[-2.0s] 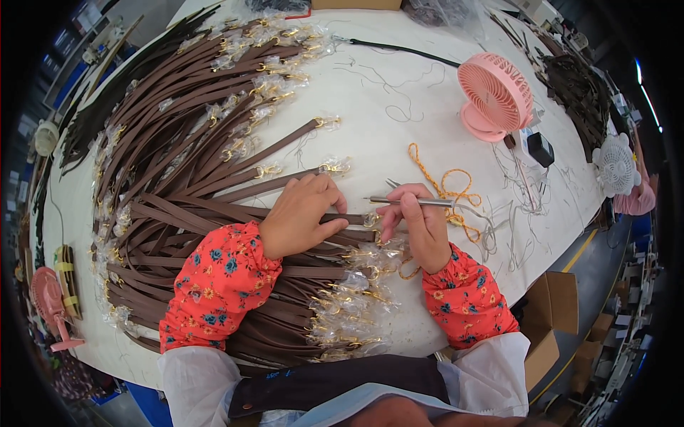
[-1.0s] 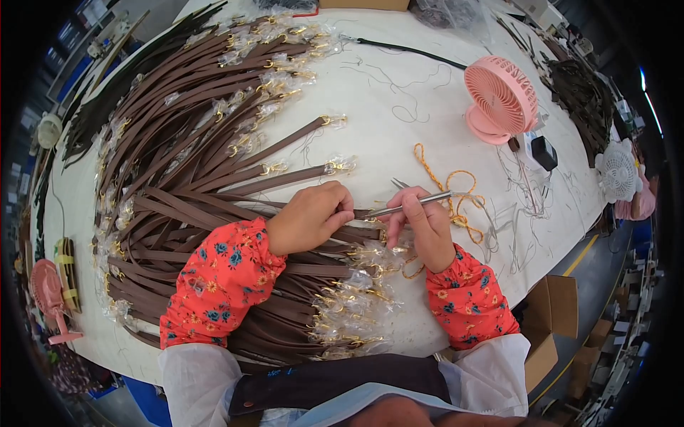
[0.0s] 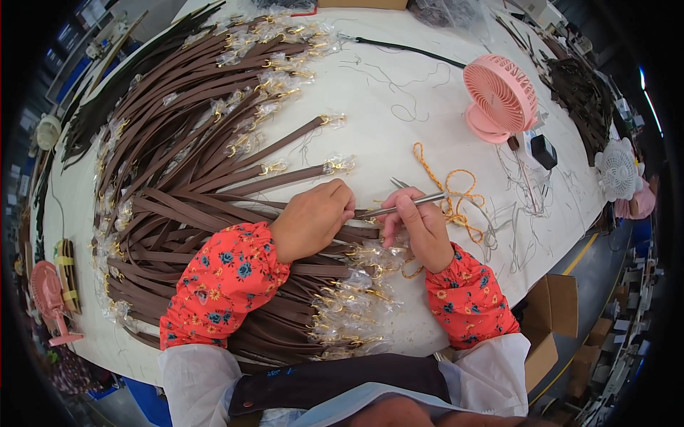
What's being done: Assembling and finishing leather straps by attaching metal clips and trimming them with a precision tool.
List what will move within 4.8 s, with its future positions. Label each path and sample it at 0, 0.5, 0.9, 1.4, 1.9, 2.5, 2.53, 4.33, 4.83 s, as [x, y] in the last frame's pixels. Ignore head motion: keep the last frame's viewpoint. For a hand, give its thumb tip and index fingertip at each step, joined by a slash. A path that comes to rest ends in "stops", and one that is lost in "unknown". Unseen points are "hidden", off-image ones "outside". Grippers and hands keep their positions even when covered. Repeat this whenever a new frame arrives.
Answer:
silver corded pen-shaped trimming tool: [404, 206] [404, 206] [403, 206] [407, 200] [414, 191] [406, 202] stops
brown leather strap with gold clasp: [358, 215] [359, 215] [337, 213] [333, 209] [353, 215] [351, 216] stops
right hand: [403, 197]/[385, 209] [403, 197]/[385, 209] [401, 199]/[382, 207] [406, 200]/[385, 196] [416, 190]/[397, 185] [408, 193]/[388, 203] unknown

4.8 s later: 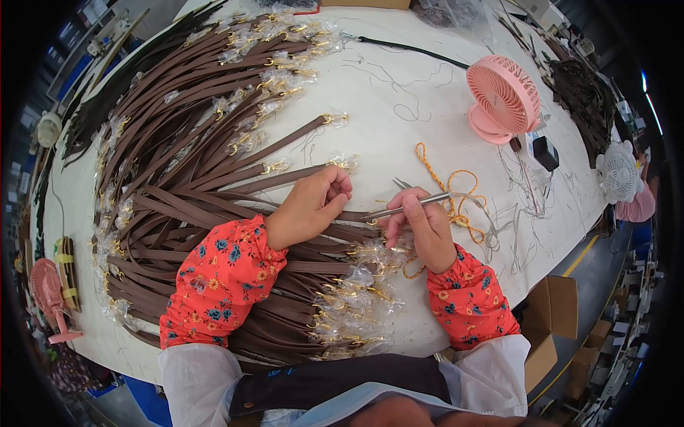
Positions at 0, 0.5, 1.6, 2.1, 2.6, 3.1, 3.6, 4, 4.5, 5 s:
silver corded pen-shaped trimming tool: [407, 206] [407, 206] [403, 214] [394, 204] [412, 207] [416, 193] [395, 203] [396, 201] [413, 205] [402, 202]
brown leather strap with gold clasp: [273, 180] [273, 180] [324, 177] [350, 215] [351, 219] [359, 217] [360, 219] [354, 213] [373, 210] [358, 213]
left hand: [346, 199]/[344, 192] [346, 198]/[344, 191] [320, 188]/[317, 174] [354, 221]/[354, 204] [354, 231]/[356, 209] [359, 231]/[370, 225] [358, 206]/[354, 200] [357, 207]/[352, 195] [362, 205]/[357, 203] [346, 209]/[357, 194]
right hand: [410, 196]/[389, 208] [409, 196]/[389, 209] [388, 221]/[381, 220] [383, 219]/[378, 210] [397, 209]/[393, 197] [408, 193]/[397, 174] [383, 223]/[381, 209] [386, 217]/[384, 207] [393, 210]/[393, 203] [385, 214]/[385, 204]

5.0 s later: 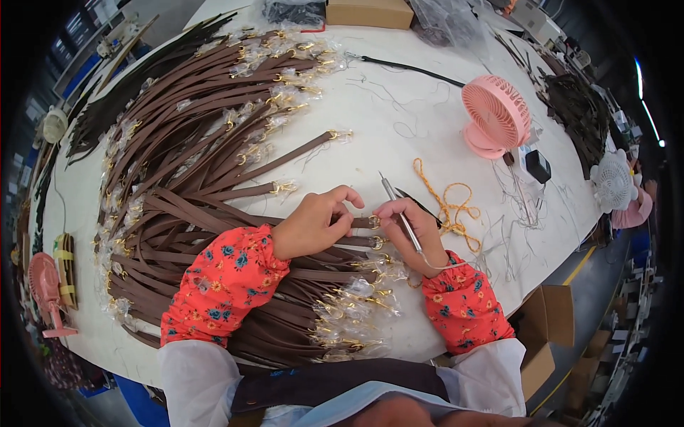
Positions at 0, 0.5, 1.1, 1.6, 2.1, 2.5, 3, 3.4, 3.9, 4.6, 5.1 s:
left hand: [348, 219]/[358, 205] [354, 221]/[357, 207] [357, 225]/[362, 214] [358, 217]/[356, 218] [354, 208]/[353, 203] [352, 212]/[352, 210] [350, 208]/[347, 205] [352, 218]/[350, 216] [344, 226]/[348, 217] [355, 210]/[355, 212] [351, 217]/[349, 220]

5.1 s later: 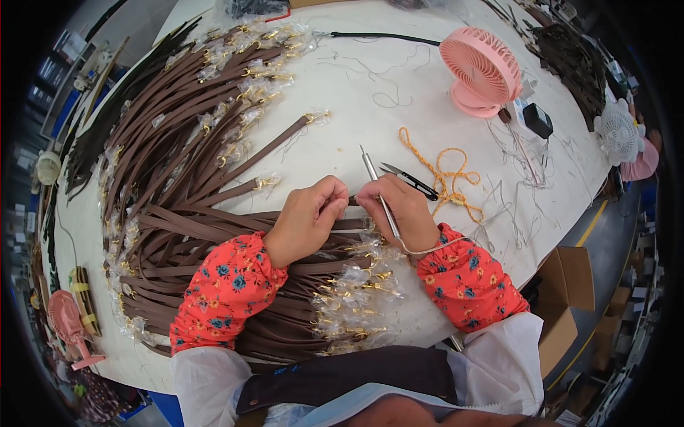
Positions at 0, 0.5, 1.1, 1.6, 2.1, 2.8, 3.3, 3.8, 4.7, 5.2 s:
silver corded pen-shaped trimming tool: [379, 193] [388, 187] [389, 190] [406, 185] [398, 192] [392, 193] stops
brown leather strap with gold clasp: [353, 201] [350, 193] [338, 202] [342, 207] stops
left hand: [339, 202]/[338, 205] [332, 196]/[332, 188] [342, 214]/[341, 193] [348, 210]/[345, 204] [342, 201]/[339, 199] [344, 201]/[337, 200] unknown
right hand: [369, 197]/[370, 191] [374, 195]/[374, 187] [373, 199]/[366, 178] [391, 182]/[380, 165] [386, 186]/[373, 199] [379, 191]/[367, 206] [380, 189]/[367, 206] [379, 190]/[367, 207] [380, 189]/[368, 199] [379, 190]/[367, 199]

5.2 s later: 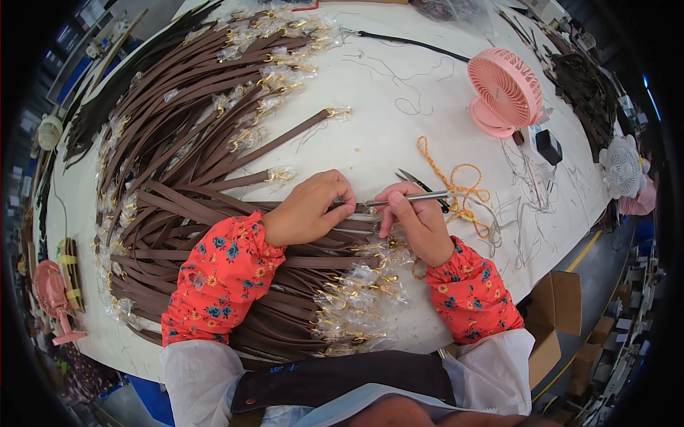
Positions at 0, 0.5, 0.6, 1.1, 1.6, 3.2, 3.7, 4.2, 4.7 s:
right hand: [395, 194]/[380, 201] [395, 193]/[381, 203] [395, 193]/[381, 204] [403, 191]/[386, 197] [405, 202]/[390, 191] [396, 194]/[379, 203] stops

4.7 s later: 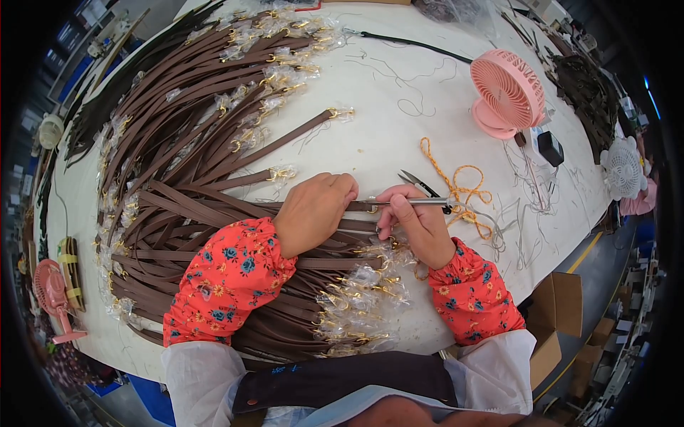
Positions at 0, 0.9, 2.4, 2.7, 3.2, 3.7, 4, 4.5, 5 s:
silver corded pen-shaped trimming tool: [405, 202] [397, 220] [370, 245] stops
brown leather strap with gold clasp: hidden hidden [225, 115] [248, 120] [170, 97] [197, 139] [173, 127] [215, 137] [189, 119]
left hand: [349, 196]/[348, 192] [336, 234]/[330, 226] [247, 108]/[235, 103] [255, 133]/[244, 117] [175, 108]/[169, 104] [195, 153]/[189, 135] [176, 135]/[167, 128] [213, 151]/[209, 139] [191, 123]/[184, 120]
right hand: [397, 197]/[380, 203] [384, 225]/[371, 217] [359, 261]/[348, 257] stops

